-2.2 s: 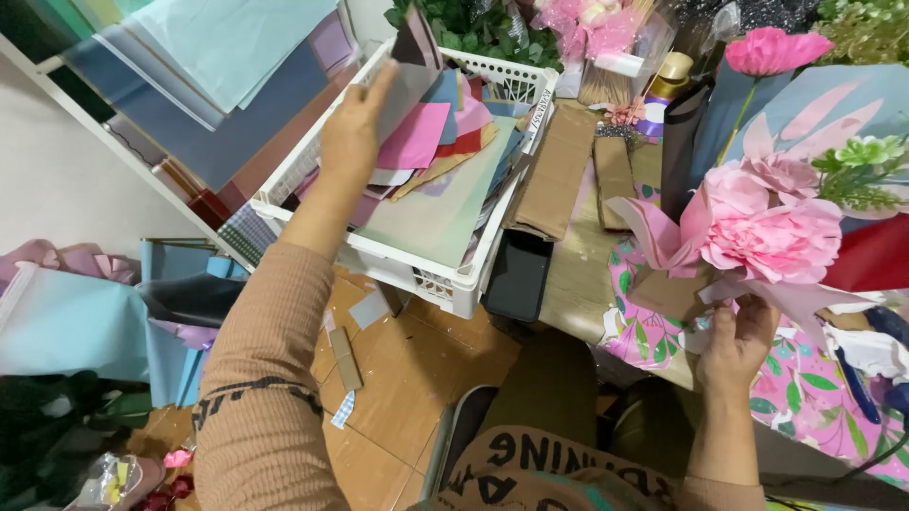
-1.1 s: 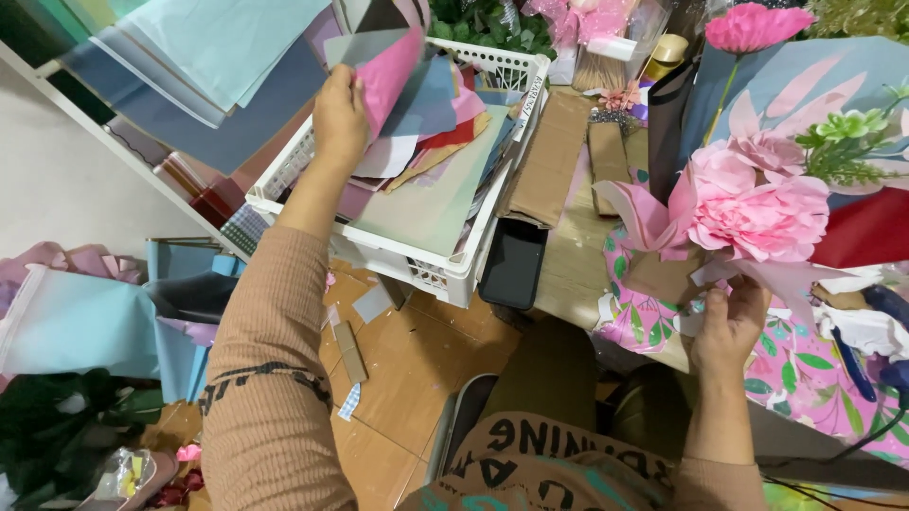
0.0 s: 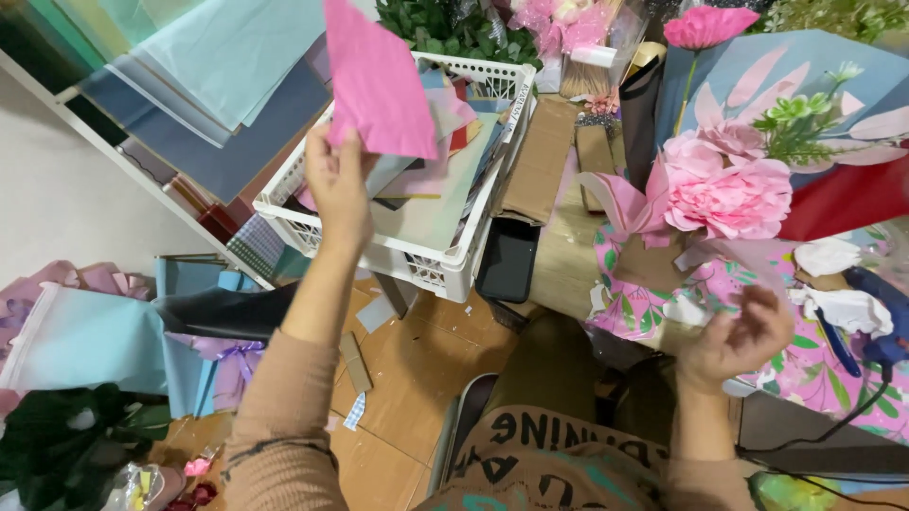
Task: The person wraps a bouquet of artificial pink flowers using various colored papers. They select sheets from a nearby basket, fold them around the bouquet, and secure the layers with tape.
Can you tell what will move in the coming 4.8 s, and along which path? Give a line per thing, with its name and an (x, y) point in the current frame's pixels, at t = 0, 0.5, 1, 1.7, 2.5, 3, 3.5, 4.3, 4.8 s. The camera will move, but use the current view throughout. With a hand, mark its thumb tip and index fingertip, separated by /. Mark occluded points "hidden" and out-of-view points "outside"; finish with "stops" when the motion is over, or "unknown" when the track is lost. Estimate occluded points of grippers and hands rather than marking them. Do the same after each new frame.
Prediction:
bright pink paper sheet: (378, 82) (583, 285) (600, 327) (576, 342) (631, 315) (607, 294) (600, 287) (619, 295) (635, 299)
left hand: (354, 130)/(353, 144) (613, 392)/(609, 369) (620, 430)/(535, 310) (594, 371)/(607, 367) (618, 386)/(602, 357) (618, 339)/(611, 342) (616, 329)/(606, 334) (623, 330)/(618, 342) (630, 335)/(631, 348)
right hand: (733, 314)/(754, 306) (617, 331)/(590, 335) (640, 387)/(614, 373) (618, 385)/(633, 341) (633, 358)/(623, 334) (654, 331)/(670, 303) (651, 320)/(662, 301) (631, 320)/(628, 312) (630, 338)/(638, 327)

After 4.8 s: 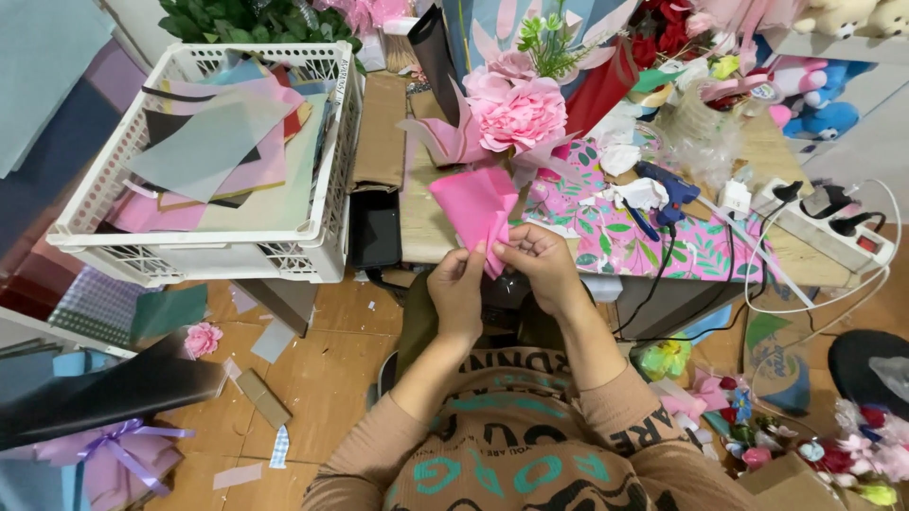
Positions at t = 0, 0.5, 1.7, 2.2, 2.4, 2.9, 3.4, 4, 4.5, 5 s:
artificial pink flower bouquet: (517, 97) (517, 97) (519, 101) (512, 77) (502, 74) (494, 90) (493, 112) (514, 115) (503, 113) (519, 113)
bright pink paper sheet: (479, 210) (530, 200) (589, 194) (592, 181) (582, 164) (574, 158) (570, 169) (582, 176) (576, 171) (581, 189)
left hand: (487, 245)/(491, 256) (517, 262)/(513, 252) (502, 193)/(456, 158) (516, 159)/(478, 132) (514, 164)/(469, 142) (484, 179)/(464, 156) (528, 199)/(486, 162) (524, 199)/(481, 169) (518, 198)/(474, 170) (526, 195)/(490, 162)
right hand: (486, 247)/(490, 236) (517, 247)/(514, 243) (554, 218)/(554, 223) (560, 207)/(561, 214) (543, 191)/(547, 184) (526, 189)/(533, 172) (526, 195)/(533, 182) (532, 197)/(541, 190) (523, 192)/(537, 188) (517, 193)/(552, 166)

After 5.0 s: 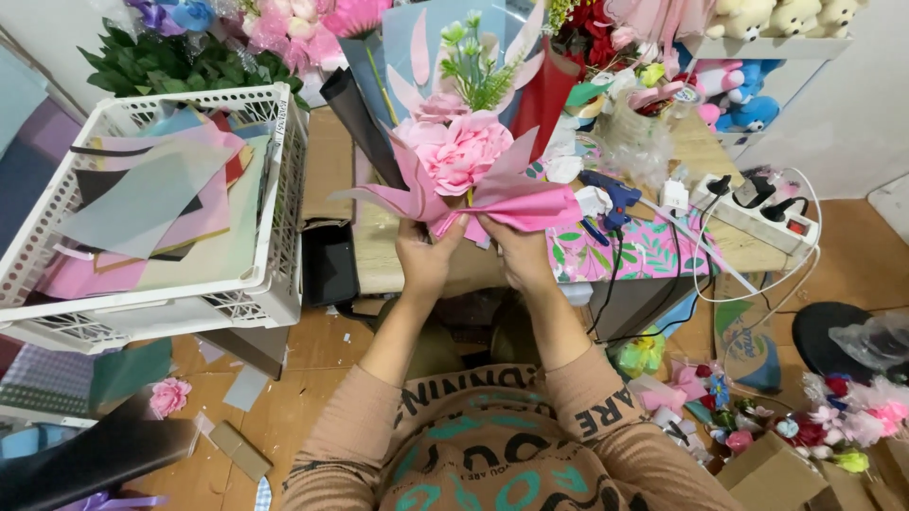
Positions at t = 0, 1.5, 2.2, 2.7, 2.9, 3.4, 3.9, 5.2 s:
artificial pink flower bouquet: (454, 142) (506, 141) (490, 139) (491, 146) stops
bright pink paper sheet: (525, 207) (550, 191) (538, 196) (534, 203) stops
dark grey translucent paper sheet: (98, 186) (98, 186) (174, 179) (105, 165) (68, 157) (150, 174) (130, 151) (98, 16)
pale blue-grey translucent paper sheet: (142, 202) (105, 195) (125, 181) (87, 158) (45, 141) (110, 158) (93, 151) hidden
light pink gold-edged paper sheet: (205, 209) (205, 209) (168, 141) (93, 110) (35, 88) (119, 125) (134, 122) (176, 188)
left hand: (472, 219)/(433, 191) (188, 219)/(169, 197) (242, 207)/(188, 215) (57, 177)/(70, 188) (2, 174)/outside (150, 180)/(114, 187) (182, 184)/(125, 202) (116, 126)/(111, 119)
right hand: (465, 217)/(495, 188) (507, 193)/(488, 196) (492, 201)/(486, 191) (492, 206)/(479, 198) (491, 208)/(480, 199) (491, 209)/(479, 197) (493, 210)/(478, 200) (491, 207)/(481, 208)

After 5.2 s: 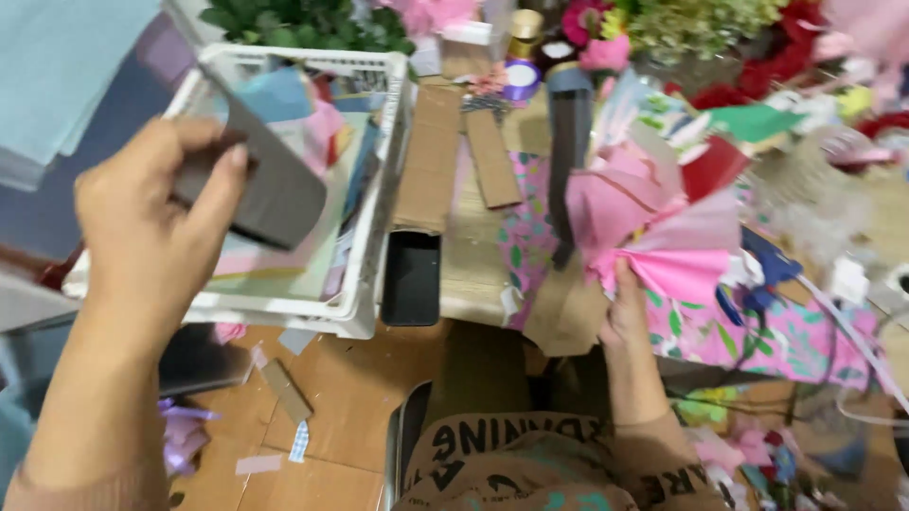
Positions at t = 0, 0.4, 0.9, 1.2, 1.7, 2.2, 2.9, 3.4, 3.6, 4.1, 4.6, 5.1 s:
artificial pink flower bouquet: (632, 192) (651, 204) (641, 199) (635, 183) (631, 191) (634, 190) (630, 193) (631, 201) (671, 219) (679, 251) (682, 259) (680, 263)
bright pink paper sheet: (675, 273) (698, 293) (702, 287) (692, 277) (675, 276) (679, 275) (677, 274) (682, 278) (705, 305) (728, 359) (720, 368) (719, 373)
pink leaf-patterned paper sheet: hidden hidden hidden hidden hidden hidden (122, 110) (299, 214) (452, 314) (548, 337) (551, 316) (522, 317)
dark grey translucent paper sheet: (263, 177) (438, 370) (270, 151) (227, 75) (327, 170) stops
left hand: (233, 153)/(229, 143) (425, 283)/(455, 233) (227, 121)/(219, 93) (188, 65)/(172, 30) (200, 213)/(201, 209) (229, 217)/(208, 196) (81, 118)/(72, 133) (282, 243)/(297, 262) (410, 324)/(418, 340) (484, 357)/(513, 340) (552, 377)/(551, 336) (547, 361)/(549, 342)
right hand: (616, 262)/(600, 254) (631, 273)/(629, 259) (630, 270)/(636, 254) (631, 266)/(626, 249) (625, 268)/(612, 240) (629, 269)/(615, 242) (625, 267)/(621, 246) (617, 264)/(612, 250) (646, 286)/(604, 275) (667, 332)/(636, 314) (664, 348)/(638, 329) (657, 345)/(627, 327)

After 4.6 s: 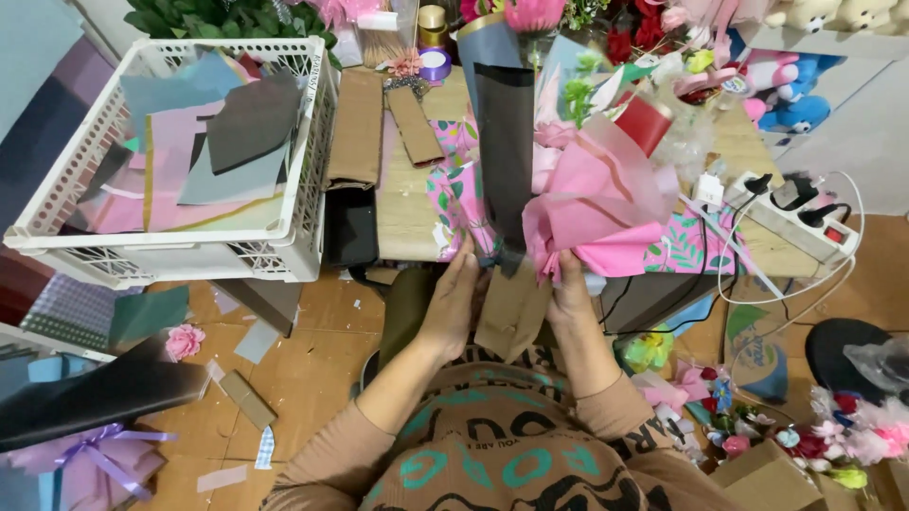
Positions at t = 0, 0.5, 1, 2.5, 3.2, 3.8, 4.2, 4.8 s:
artificial pink flower bouquet: (568, 163) (561, 159) (535, 149) (579, 163) (574, 168) (567, 167) (590, 157) (572, 160)
bright pink paper sheet: (611, 248) (605, 245) (597, 228) (606, 248) (583, 257) (585, 260) (622, 238) (581, 253)
pink leaf-patterned paper sheet: (462, 210) (439, 217) (436, 216) (484, 191) (482, 196) (480, 198) (432, 177) (476, 185)
left hand: (467, 258)/(466, 233) (464, 251)/(465, 238) (466, 249)/(461, 238) (466, 237)/(458, 226) (472, 236)/(463, 232) (482, 244)/(472, 240) (425, 233)/(412, 231) (470, 235)/(469, 226)
right hand: (566, 240)/(546, 233) (555, 231)/(533, 226) (544, 222)/(534, 219) (576, 229)/(535, 224) (557, 253)/(518, 249) (556, 249)/(513, 242) (573, 213)/(570, 211) (534, 222)/(543, 228)

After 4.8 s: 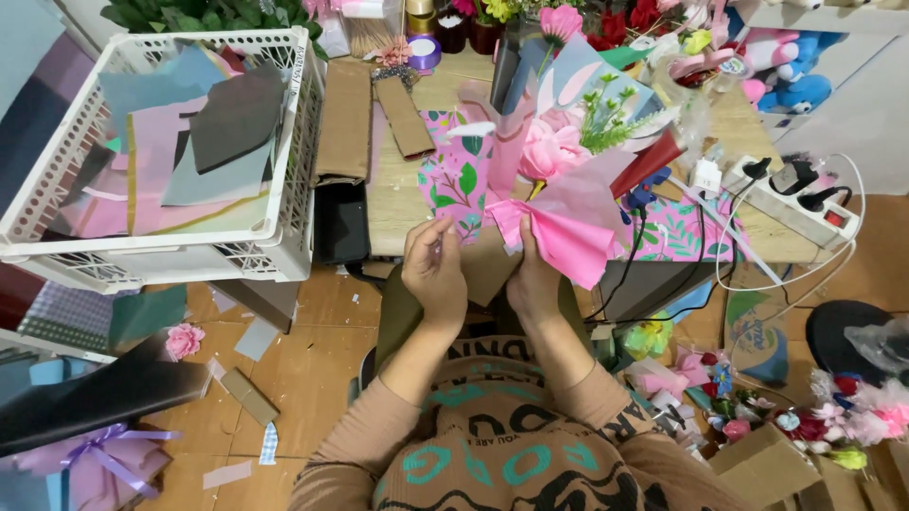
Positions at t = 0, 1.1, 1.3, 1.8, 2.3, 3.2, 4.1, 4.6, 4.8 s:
artificial pink flower bouquet: (557, 149) (627, 154) (628, 156) (608, 155) (595, 150) (555, 142) (527, 147) (510, 146) (507, 146)
bright pink paper sheet: (568, 244) (629, 246) (629, 247) (621, 242) (603, 237) (568, 233) (560, 226) (550, 218) (554, 214)
pink leaf-patterned paper sheet: (457, 177) (472, 195) (461, 194) (458, 195) (449, 183) (475, 197) (478, 205) (466, 209) (465, 217)
left hand: (453, 229)/(451, 220) (432, 226)/(442, 214) (431, 226)/(435, 213) (441, 228)/(438, 214) (449, 220)/(446, 206) (522, 213)/(520, 208) (515, 207)/(466, 194) (483, 207)/(467, 192) (486, 226)/(473, 212)
right hand: (519, 214)/(529, 219) (588, 211)/(599, 217) (587, 211)/(598, 217) (578, 207)/(587, 214) (563, 206)/(573, 212) (524, 211)/(547, 199) (520, 207)/(544, 194) stops

